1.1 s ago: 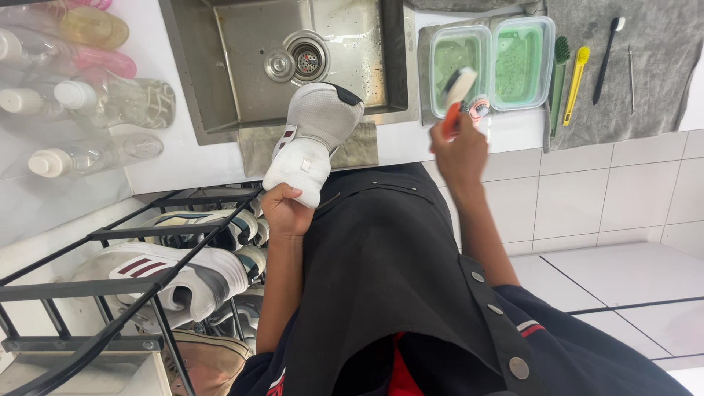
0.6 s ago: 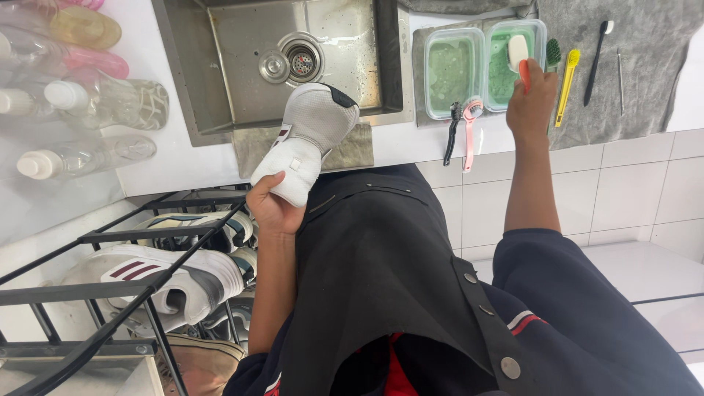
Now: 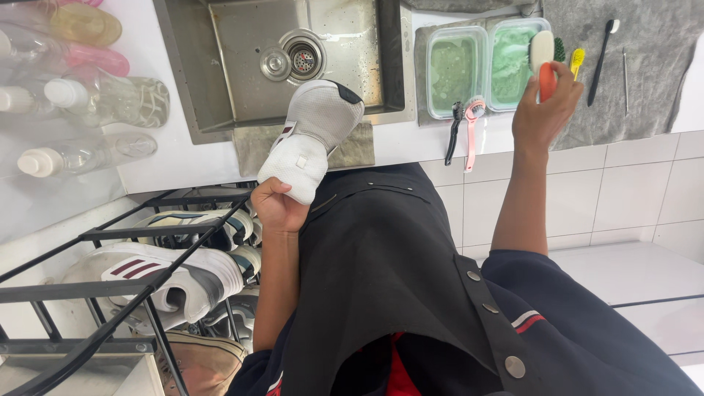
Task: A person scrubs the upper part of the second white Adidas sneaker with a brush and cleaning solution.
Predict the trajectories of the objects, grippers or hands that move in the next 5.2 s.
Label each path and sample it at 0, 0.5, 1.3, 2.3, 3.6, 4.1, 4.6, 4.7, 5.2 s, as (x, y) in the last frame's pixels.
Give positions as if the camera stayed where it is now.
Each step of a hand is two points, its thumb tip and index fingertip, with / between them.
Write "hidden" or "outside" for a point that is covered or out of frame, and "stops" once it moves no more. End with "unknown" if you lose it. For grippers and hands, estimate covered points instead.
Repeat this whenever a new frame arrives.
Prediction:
white Adidas sneaker with maroon stripes: (312, 135) (307, 128) (292, 120) (307, 110) (331, 99) (330, 93) (326, 95) (321, 94) (308, 82)
orange-handled white scrub brush: (544, 66) (387, 112) (294, 175) (307, 179) (305, 153) (309, 132) (307, 150) (308, 160) (301, 155)
left hand: (290, 193)/(294, 154) (281, 190)/(289, 142) (270, 186)/(283, 137) (272, 156)/(292, 124) (301, 165)/(318, 132) (308, 172)/(317, 140) (269, 162)/(299, 120) (235, 143)/(289, 99) (246, 122)/(293, 100)
right hand: (540, 91)/(549, 74) (401, 125)/(397, 112) (307, 173)/(304, 169) (311, 177)/(318, 177) (312, 158)/(317, 156) (314, 149)/(313, 148) (311, 161)/(310, 161) (311, 164)/(312, 162) (305, 166)/(302, 162)

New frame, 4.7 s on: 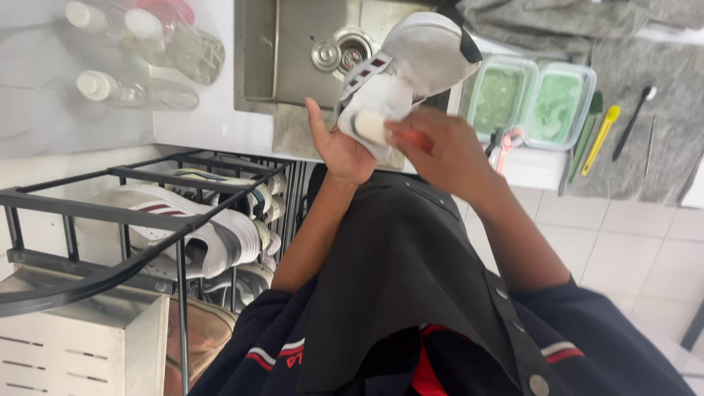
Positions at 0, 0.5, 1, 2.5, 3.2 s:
white Adidas sneaker with maroon stripes: (405, 77) (397, 62) (405, 137) (434, 182) (447, 167)
orange-handled white scrub brush: (389, 132) (385, 126) (454, 130) (404, 141) (420, 113)
left hand: (310, 105)/(372, 76) (328, 87)/(376, 76) (342, 72)/(407, 113) (396, 86)/(435, 131) (410, 90)/(430, 123)
right hand: (392, 136)/(392, 134) (385, 137)/(383, 132) (442, 106)/(472, 121) (398, 110)/(417, 124) (424, 87)/(443, 105)

